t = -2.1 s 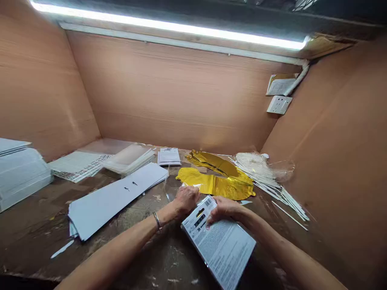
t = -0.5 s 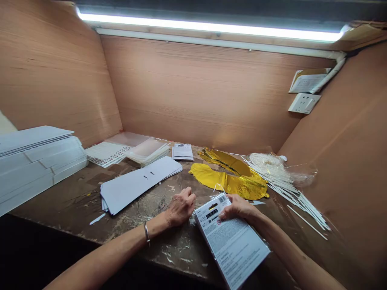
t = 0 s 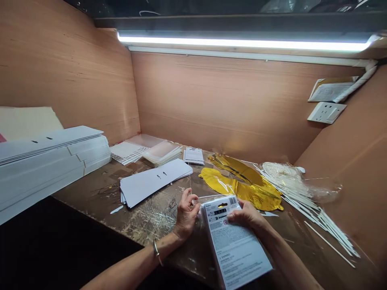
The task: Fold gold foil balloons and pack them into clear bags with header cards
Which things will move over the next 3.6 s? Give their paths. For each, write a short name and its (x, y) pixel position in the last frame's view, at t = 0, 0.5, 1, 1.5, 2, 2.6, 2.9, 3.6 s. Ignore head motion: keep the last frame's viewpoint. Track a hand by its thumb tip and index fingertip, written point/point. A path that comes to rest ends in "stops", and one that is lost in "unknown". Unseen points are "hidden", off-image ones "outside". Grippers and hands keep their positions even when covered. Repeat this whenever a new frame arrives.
clear bag of printed card packs: (235, 242) (231, 232) (227, 223) (223, 204) (223, 197) (225, 197) (222, 198) (224, 192)
left hand: (197, 204)/(199, 200) (202, 196)/(203, 195) (204, 185)/(203, 187) (208, 184)/(202, 180) (217, 194)/(216, 181) (215, 184)/(217, 169) (216, 198)/(216, 188) (212, 195)/(213, 170)
right hand: (230, 217)/(224, 205) (229, 209)/(225, 197) (225, 202)/(224, 194) (228, 193)/(230, 183) (227, 207)/(231, 193) (234, 197)/(233, 184) (230, 208)/(228, 201) (232, 200)/(232, 182)

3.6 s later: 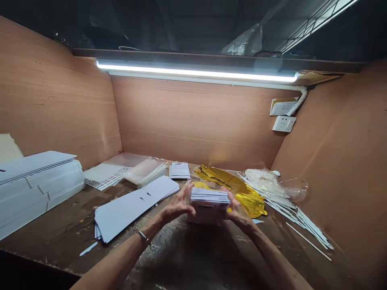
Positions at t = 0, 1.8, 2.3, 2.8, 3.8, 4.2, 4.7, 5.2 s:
clear bag of printed card packs: (209, 205) (208, 193) (205, 193) (201, 195) (203, 194) stops
left hand: (198, 211)/(197, 184) (201, 206)/(204, 199) (205, 218)/(212, 209) (207, 225)/(203, 225) (197, 200)/(197, 203) (200, 210)/(199, 203) (198, 206)/(198, 203) (202, 202)/(198, 201)
right hand: (218, 212)/(216, 193) (213, 178)/(212, 181) unknown

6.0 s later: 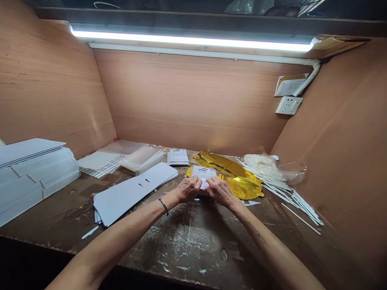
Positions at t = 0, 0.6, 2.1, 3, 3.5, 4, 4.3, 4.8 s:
clear bag of printed card packs: (204, 178) (202, 178) (196, 176) (203, 178) stops
left hand: (197, 186)/(197, 186) (202, 208)/(200, 206) (201, 213)/(202, 211) (210, 190)/(209, 179) (209, 193)/(208, 181) (197, 185)/(203, 175) (179, 197)/(195, 197) (184, 205)/(195, 207)
right hand: (209, 188)/(207, 187) (206, 191)/(204, 189) (198, 184)/(197, 183) (221, 209)/(220, 209) (225, 207)/(224, 209) (304, 187)/(301, 206) (257, 200)/(241, 193) (225, 200)/(218, 199)

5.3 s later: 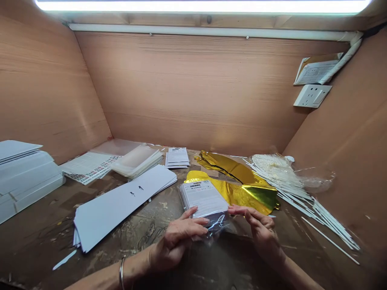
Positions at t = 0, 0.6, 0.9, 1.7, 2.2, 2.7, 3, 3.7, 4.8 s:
clear bag of printed card packs: (204, 201) (202, 203) (201, 203) (202, 211) (199, 200) outside hidden hidden hidden
gold foil balloon: (235, 194) (235, 194) (235, 194) (235, 194) (235, 194) (235, 194) (235, 194) (235, 194) (219, 194)
left hand: (196, 238)/(211, 236) (180, 202)/(182, 213) (179, 207)/(180, 215) (185, 219)/(186, 219) (183, 219)/(188, 209) unknown
right hand: (244, 213)/(233, 213) (230, 193)/(225, 200) (226, 200)/(222, 206) unknown

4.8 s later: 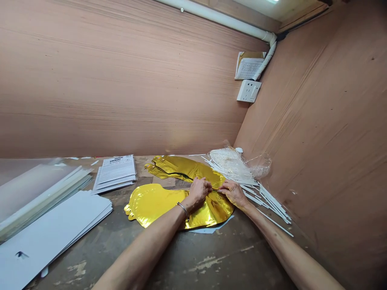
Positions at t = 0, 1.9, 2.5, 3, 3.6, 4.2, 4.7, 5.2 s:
gold foil balloon: (178, 206) outside outside hidden outside outside outside outside
left hand: (211, 188)/(211, 192) (102, 208)/(100, 210) (163, 252)/(167, 253) (165, 271)/(164, 269) outside/(164, 288) outside/(160, 268) outside/(153, 276) (139, 261)/(145, 257)
right hand: (219, 189)/(218, 191) outside outside (160, 233)/(152, 231) (138, 249)/(136, 241) (170, 287)/(155, 279) (181, 267)/(166, 270) (180, 246)/(181, 234)

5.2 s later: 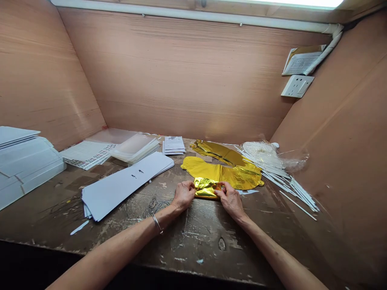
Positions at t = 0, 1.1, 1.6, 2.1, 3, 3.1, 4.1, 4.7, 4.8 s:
gold foil balloon: (207, 188) (206, 196) (194, 195) (192, 196) (220, 169) (225, 166) (200, 193) hidden hidden
long white header card: (129, 180) (129, 180) (129, 180) (134, 176) (164, 179) (172, 185) (192, 188) (197, 193) (198, 194)
left hand: (193, 190)/(196, 190) (201, 185)/(202, 186) (164, 187)/(161, 174) (135, 192)/(129, 189) (141, 191)/(146, 191) (151, 196)/(156, 194) (182, 188)/(184, 174) unknown
right hand: (217, 190)/(217, 186) (218, 187)/(218, 192) (200, 188)/(205, 194) (199, 189)/(202, 195) (220, 169)/(219, 172) (226, 165)/(224, 166) (209, 187)/(211, 191) (211, 174)/(209, 176) (205, 180)/(205, 183)

